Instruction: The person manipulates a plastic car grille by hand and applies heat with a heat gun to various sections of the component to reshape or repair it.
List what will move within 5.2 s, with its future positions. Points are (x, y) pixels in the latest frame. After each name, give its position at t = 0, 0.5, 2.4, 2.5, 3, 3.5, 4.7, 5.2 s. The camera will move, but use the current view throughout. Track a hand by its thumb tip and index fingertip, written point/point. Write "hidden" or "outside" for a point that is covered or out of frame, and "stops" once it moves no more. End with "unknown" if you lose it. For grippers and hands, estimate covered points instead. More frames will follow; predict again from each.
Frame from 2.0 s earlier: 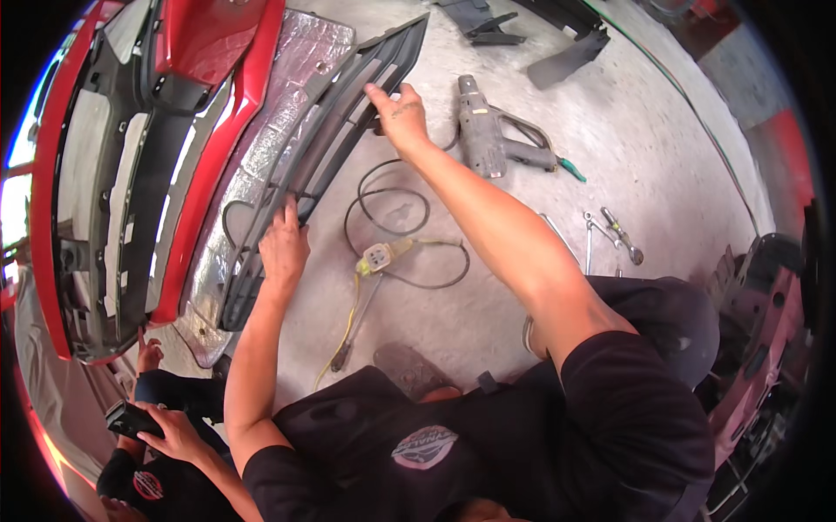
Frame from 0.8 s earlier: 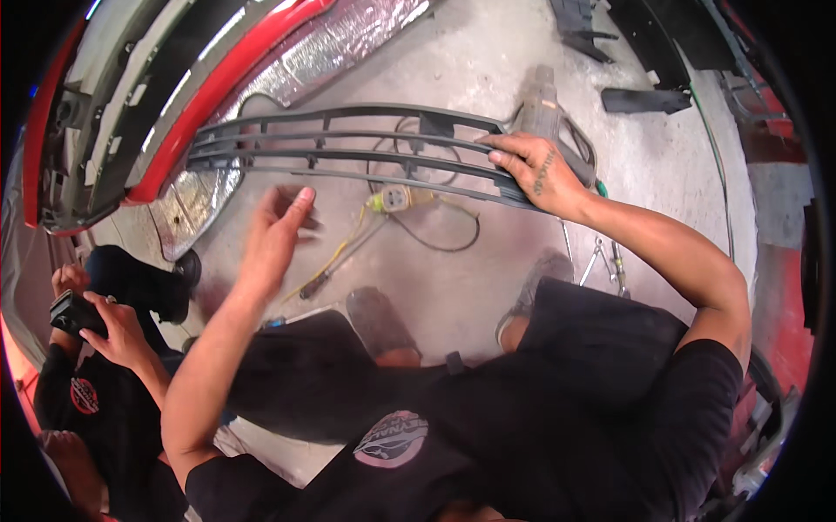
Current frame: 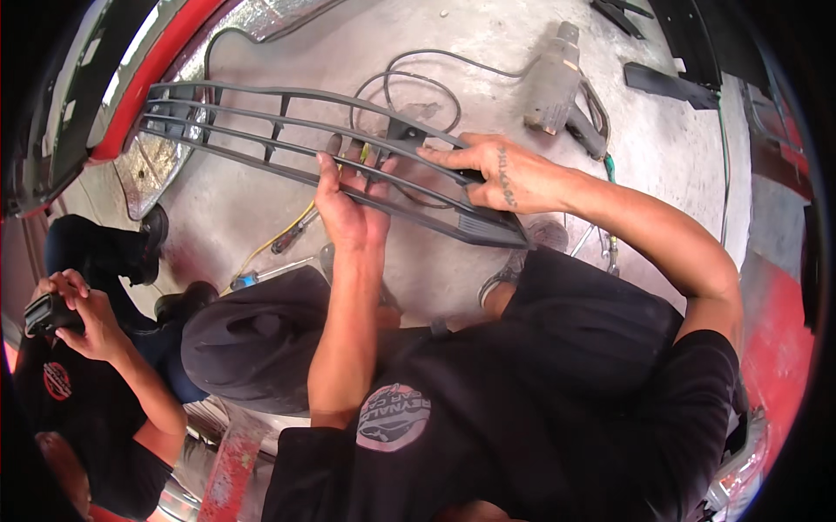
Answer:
left hand: (315, 155)/(338, 133) (316, 153)/(335, 125) (336, 165)/(375, 139) (337, 166)/(374, 140) (323, 175)/(383, 132) (356, 162)/(397, 138) (354, 169)/(386, 143) (370, 172)/(383, 151)
right hand: (477, 188)/(422, 146) (468, 176)/(432, 143) (462, 193)/(421, 169) (462, 193)/(421, 171) (432, 200)/(421, 143) (425, 187)/(404, 135) (427, 190)/(401, 147) (392, 127)/(380, 125)

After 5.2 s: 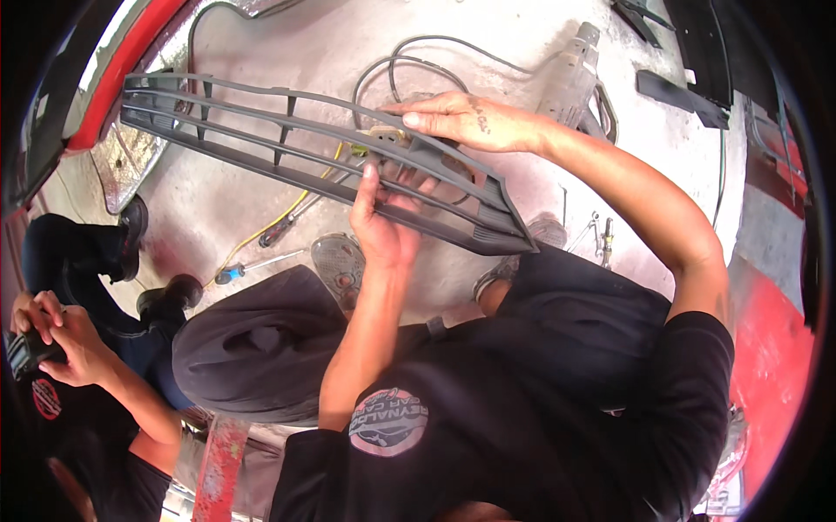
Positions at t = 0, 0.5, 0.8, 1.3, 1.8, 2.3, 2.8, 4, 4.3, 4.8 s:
black plastic car grille: (327, 146) (315, 148) (320, 150) (333, 142) (340, 139) (335, 140) (343, 130) (337, 132) (332, 119) (339, 102)
left hand: (376, 169)/(388, 145) (359, 168)/(385, 147) (319, 175)/(348, 154) (369, 175)/(406, 143) (357, 194)/(411, 127) (352, 138)/(398, 110) (361, 137)/(405, 114) (432, 129)/(398, 127) (417, 125)/(394, 125) (275, 115)/(303, 81)
right hand: (406, 124)/(387, 117) (395, 124)/(371, 137) (401, 152)/(392, 129) (445, 146)/(425, 110) (456, 131)/(432, 112) (460, 165)/(444, 128) (495, 161)/(498, 173) (488, 157)/(490, 129) (491, 132)/(496, 104) (508, 111)/(505, 80)

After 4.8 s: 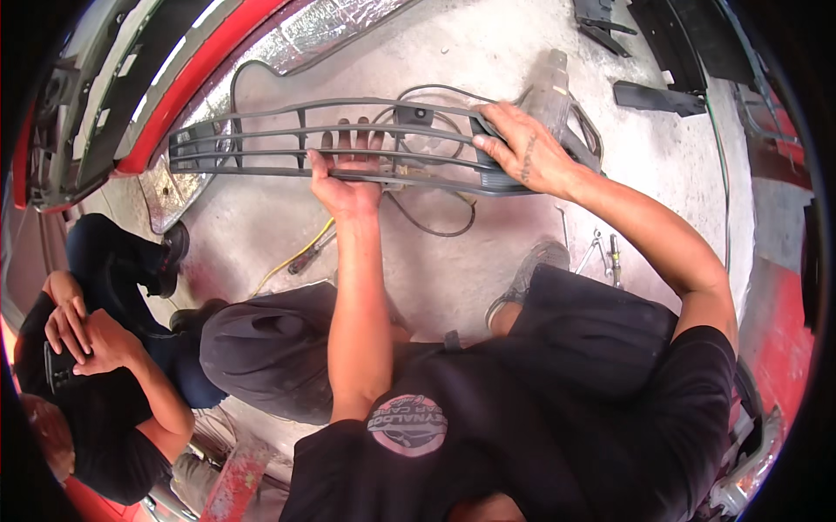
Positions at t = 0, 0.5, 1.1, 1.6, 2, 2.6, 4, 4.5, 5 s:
black plastic car grille: (350, 141) (354, 144) (351, 160) (357, 163) (353, 177) (362, 172) (358, 149) (327, 77) (334, 87)
left hand: (302, 152)/(324, 127) (304, 163)/(342, 128) (318, 168)/(357, 141) (326, 168)/(354, 143) (331, 181)/(360, 158) (327, 179)/(356, 153) (433, 135)/(419, 133) (435, 85)/(419, 78) (417, 83)/(412, 38)
right hand: (480, 135)/(477, 110) (461, 164)/(440, 137) (473, 194)/(448, 169) (428, 144)/(401, 112) (427, 164)/(379, 152) (414, 158)/(396, 145) (465, 142)/(405, 109) (446, 35)/(431, 19) (479, 50)/(466, 28)

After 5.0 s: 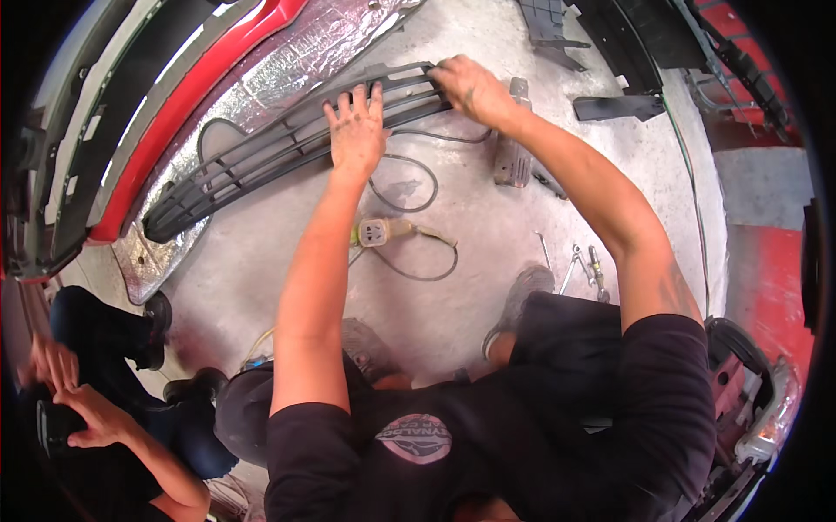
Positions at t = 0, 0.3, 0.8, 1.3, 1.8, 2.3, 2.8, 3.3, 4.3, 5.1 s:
black plastic car grille: (303, 141) (300, 136) (306, 137) (305, 136) (328, 115) (336, 118) (335, 120) (337, 119) (340, 127) (339, 116)
left hand: (385, 129)/(377, 82) (387, 117)/(376, 76) (393, 106)/(393, 82) (390, 109)/(392, 88) (381, 66)/(380, 57) (372, 86)/(375, 86) (380, 91)/(382, 91) (381, 92)/(378, 94) (386, 101)/(385, 100) (371, 88)/(371, 88)
right hand: (444, 88)/(430, 66) (427, 95)/(407, 67) (424, 94)/(410, 82) (435, 82)/(423, 60) (408, 82)/(413, 68) (411, 97)/(413, 85) (422, 105)/(415, 84) (420, 96)/(420, 77) (400, 120)/(399, 125) (402, 103)/(410, 113)

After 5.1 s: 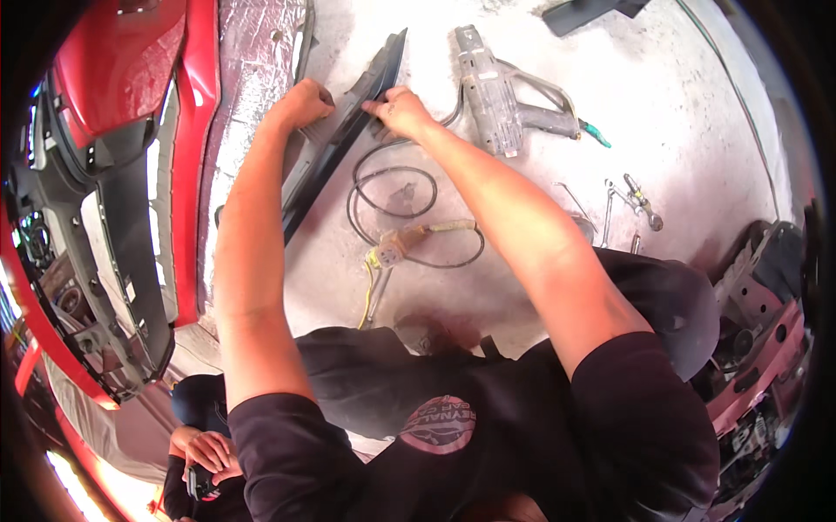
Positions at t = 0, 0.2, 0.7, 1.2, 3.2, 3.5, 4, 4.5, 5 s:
black plastic car grille: (313, 154) (308, 154) (278, 177) (273, 176) (305, 173) (306, 175) (310, 178) (303, 169) (301, 165)
left hand: (325, 113)/(327, 109) (320, 101)/(315, 102) (260, 164)/(252, 154) (255, 156)/(249, 152) (310, 145)/(309, 148) (309, 145)/(312, 146) (317, 148)/(311, 156) (307, 147)/(303, 152) (292, 150)/(291, 144)
right hand: (363, 108)/(379, 108) (364, 87)/(373, 96) (370, 74)/(364, 73) (370, 74)/(368, 69) (344, 126)/(344, 134) (342, 133)/(345, 137) (350, 141)/(354, 145) (348, 98)/(354, 108) (353, 98)/(355, 106)

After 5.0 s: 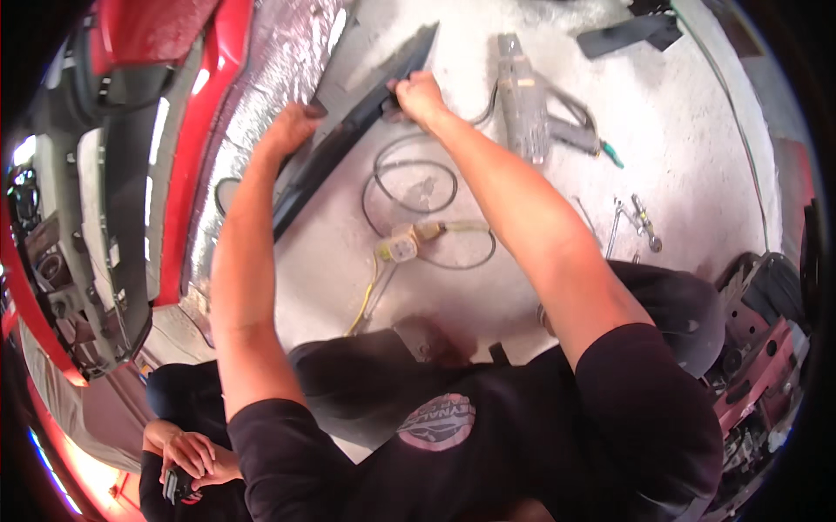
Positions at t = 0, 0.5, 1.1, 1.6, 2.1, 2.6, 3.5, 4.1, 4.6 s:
black plastic car grille: (317, 147) (299, 158) (290, 163) (287, 174) (282, 172) (287, 177) (294, 162) (292, 174) (289, 185)
gray corded heat gun: (522, 107) (522, 107) (522, 107) (522, 107) (522, 107) (511, 104) (334, 255) (314, 259) (293, 264)
left hand: (310, 131)/(309, 126) (273, 172)/(263, 156) (276, 152)/(263, 143) (242, 220)/(229, 207) (238, 227)/(237, 225) (232, 244)/(232, 228) (237, 246)/(232, 233) (234, 246)/(232, 232) (224, 265)/(230, 245)
right hand: (380, 88)/(381, 97) (390, 89)/(384, 82) (399, 86)/(401, 64) (465, 61)/(459, 47) (563, 96)/(555, 74) (568, 116)/(551, 85) (404, 209)/(362, 201) (378, 212)/(339, 197) (354, 212)/(310, 203)

